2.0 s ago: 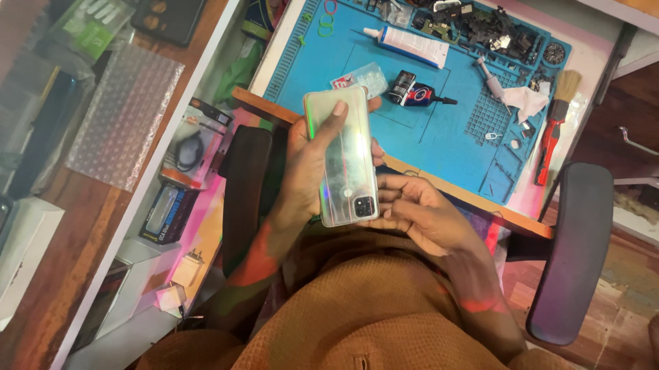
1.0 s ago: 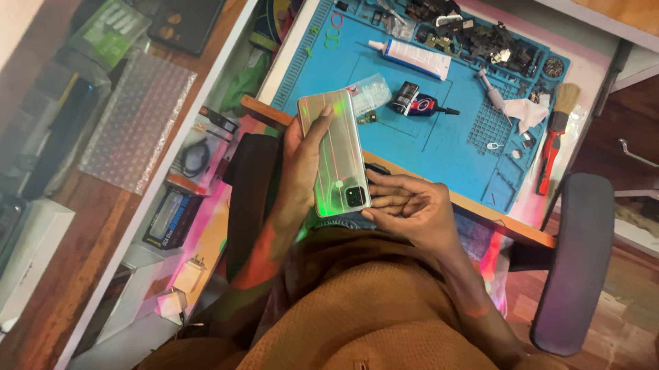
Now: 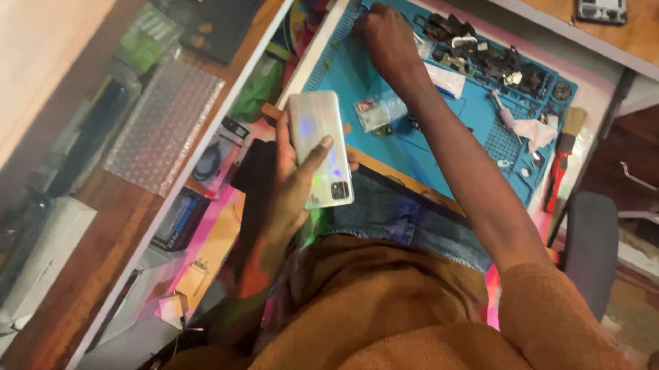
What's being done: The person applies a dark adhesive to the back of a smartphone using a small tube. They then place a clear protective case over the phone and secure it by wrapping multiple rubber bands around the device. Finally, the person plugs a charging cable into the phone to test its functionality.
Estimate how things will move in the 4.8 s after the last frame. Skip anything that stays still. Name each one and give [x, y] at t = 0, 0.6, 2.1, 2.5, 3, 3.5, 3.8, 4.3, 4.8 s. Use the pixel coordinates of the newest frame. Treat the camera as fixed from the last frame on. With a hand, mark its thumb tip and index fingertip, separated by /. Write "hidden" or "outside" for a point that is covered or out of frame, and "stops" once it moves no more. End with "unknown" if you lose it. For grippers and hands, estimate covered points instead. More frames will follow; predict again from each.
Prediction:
silver smartphone in clear case: [320, 149] [326, 152] [412, 227] [442, 223] [433, 219] [365, 196] [355, 177] [340, 152] [366, 171]
red rubber band: [361, 79] [346, 134] [439, 222] [475, 186] [449, 209] [384, 169] [368, 141] [341, 109] [379, 135]
green rubber band: [364, 49] [364, 49] [364, 49] [364, 49] [364, 49] [364, 49] [363, 78] [361, 128] [421, 202]
left hand: [328, 142]/[297, 100] [346, 145]/[345, 142] [416, 225]/[418, 160] [428, 210]/[406, 145] [392, 241]/[438, 202] [368, 196]/[367, 150] [357, 167]/[326, 111] [357, 149]/[354, 134] [372, 183]/[364, 178]
right hand: [367, 36]/[361, 32] [357, 136]/[353, 127] [477, 271]/[467, 263] [607, 254]/[646, 204] [438, 236]/[423, 193] [411, 107]/[407, 98] [370, 51]/[366, 45] [376, 125]/[376, 118] [542, 232]/[506, 215]

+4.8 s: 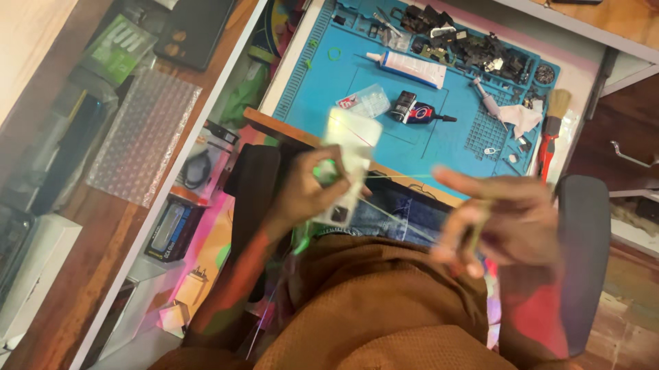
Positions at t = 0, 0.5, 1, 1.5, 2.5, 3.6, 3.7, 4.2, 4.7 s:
silver smartphone in clear case: [345, 168] [372, 219] [392, 216] [410, 183] [403, 220] [381, 209] [378, 206] [341, 170] [310, 130]
red rubber band: [352, 131] [402, 208] [421, 205] [423, 141] [432, 213] [410, 193] [406, 190] [354, 137] [310, 93]
green rubber band: [396, 195] [386, 216] [399, 226] [400, 225] [402, 222] [390, 203] [386, 200] [341, 160] [359, 148]
green rubber band: [335, 53] [335, 53] [335, 53] [335, 53] [335, 53] [335, 53] [335, 53] [337, 51] [352, 104]
left hand: [352, 179]/[343, 174] [388, 245]/[421, 162] [377, 243]/[384, 193] [393, 197]/[386, 163] [379, 246]/[390, 204] [378, 229]/[372, 162] [374, 227]/[368, 162] [346, 186]/[316, 119] [328, 147]/[327, 127]
right hand: [510, 218]/[474, 203] [389, 240]/[374, 197] [406, 253]/[383, 208] [554, 270]/[532, 243] [416, 237]/[401, 197] [413, 189]/[388, 175] [407, 185]/[386, 170] [345, 65]/[345, 58] [356, 102]/[356, 100]

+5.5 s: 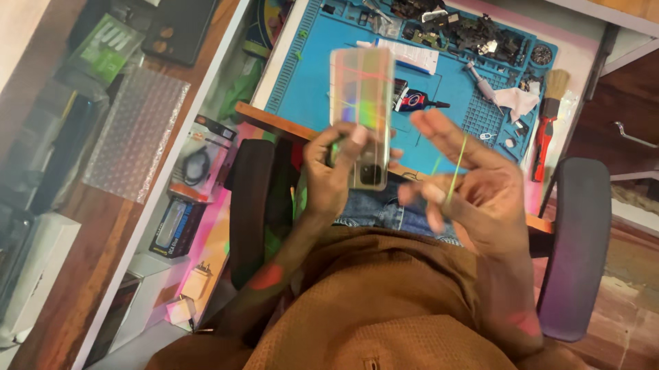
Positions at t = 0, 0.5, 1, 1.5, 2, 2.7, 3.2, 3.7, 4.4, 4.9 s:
silver smartphone in clear case: [360, 118] [327, 122] [388, 142] [410, 190] [384, 201] [408, 194] [435, 176] [406, 191] [374, 189] [376, 184]
red rubber band: [360, 78] [286, 104] [334, 125] hidden hidden [373, 244] hidden hidden [334, 226] [339, 221]
green rubber band: [359, 108] [315, 129] [376, 135] [364, 172] [352, 206] hidden hidden hidden [358, 212] [360, 206]
green rubber band: [451, 170] [399, 164] [441, 161] [410, 157] [394, 210] [421, 165] [485, 169] [410, 190] [396, 173] [398, 166]
left hand: [362, 135]/[373, 133] [352, 152]/[304, 105] [394, 158]/[389, 93] [382, 202]/[424, 157] [390, 197]/[394, 169] [391, 181]/[384, 163] [405, 186]/[408, 165] [389, 197]/[403, 164] [381, 181]/[385, 144] [377, 167]/[388, 136]
right hand: [431, 195]/[433, 125] [371, 180]/[382, 126] [417, 166]/[421, 141] [392, 221]/[390, 184] [405, 245]/[392, 210] [573, 228]/[551, 186] [444, 193]/[479, 102] [429, 208]/[419, 185] [425, 184]/[427, 141] [440, 177]/[423, 129]

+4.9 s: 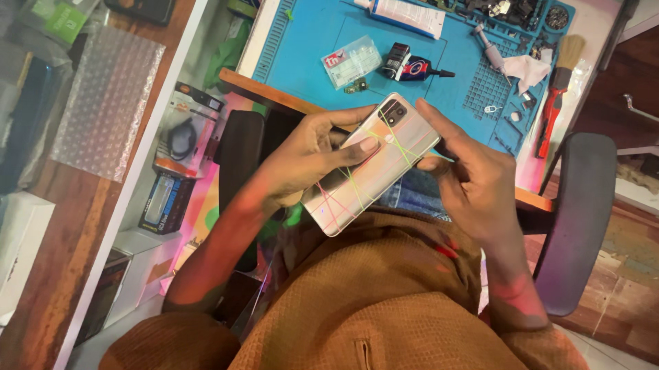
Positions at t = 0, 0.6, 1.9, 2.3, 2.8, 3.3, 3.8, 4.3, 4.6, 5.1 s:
silver smartphone in clear case: [371, 164] [379, 168] [396, 179] [407, 174] [409, 172] [451, 160] [513, 197] [508, 168] [500, 160] [588, 91]
red rubber band: [329, 203] [340, 214] [365, 238] [382, 233] [383, 227] [425, 210] [478, 260] [485, 231] [480, 223] [559, 148]
green rubber band: [353, 188] [363, 197] [383, 211] [396, 204] [398, 201] [441, 210] [495, 222] [497, 196] [492, 189] [578, 110]
green rubber band: [397, 146] [398, 154] [411, 155] [427, 150] [426, 151] [466, 129] [532, 151] [520, 130] [510, 121] [611, 49]
left hand: [373, 146]/[385, 111] [384, 161]/[390, 108] [390, 166]/[370, 132] [404, 162]/[391, 147] [405, 165]/[379, 146] [422, 180]/[425, 148] [370, 176]/[386, 152] [426, 159]/[442, 127] [424, 148]/[439, 122] [349, 71]/[361, 70]
right hand: [441, 158]/[426, 104] [410, 166]/[430, 118] [443, 160]/[460, 123] [423, 150]/[465, 115] [414, 155]/[464, 113] [478, 155]/[470, 97] [592, 201]/[516, 124] [573, 163]/[496, 113] [561, 152]/[489, 109] [646, 89]/[597, 45]

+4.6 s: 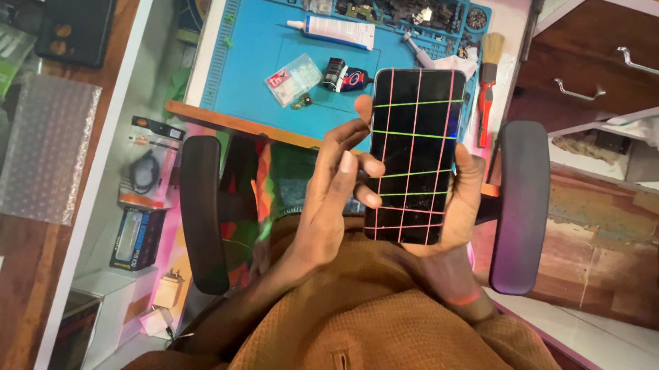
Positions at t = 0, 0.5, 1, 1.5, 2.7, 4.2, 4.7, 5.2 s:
silver smartphone in clear case: [415, 156] [490, 80] [378, 103] [314, 151] [382, 104] [379, 97] [408, 80] [410, 77]
red rubber band: [406, 218] [474, 137] [382, 147] [323, 192] [382, 127] [377, 128] [395, 113] [393, 115]
green rubber band: [412, 184] [485, 99] [380, 119] [318, 165] [381, 105] [378, 97] [406, 83] [407, 83]
green rubber band: [418, 118] [502, 40] [375, 70] [306, 122] [382, 84] [384, 58] [421, 38] [425, 36]
white charging cable: hidden hidden hidden hidden [171, 210] [269, 173] [246, 217] [238, 225]
left hand: [345, 153]/[364, 124] [271, 85]/[286, 83] [164, 168]/[174, 165] [227, 214]/[238, 215] [171, 204]/[177, 209] [304, 168]/[306, 117] [338, 173]/[354, 166] [332, 172]/[354, 194]
right hand: [465, 142]/[398, 108] [537, 74]/[491, 37] [412, 82]/[368, 68] [337, 126]/[291, 113] [422, 78]/[369, 57] [431, 62]/[372, 34] [470, 58]/[418, 21] [476, 56]/[423, 19]

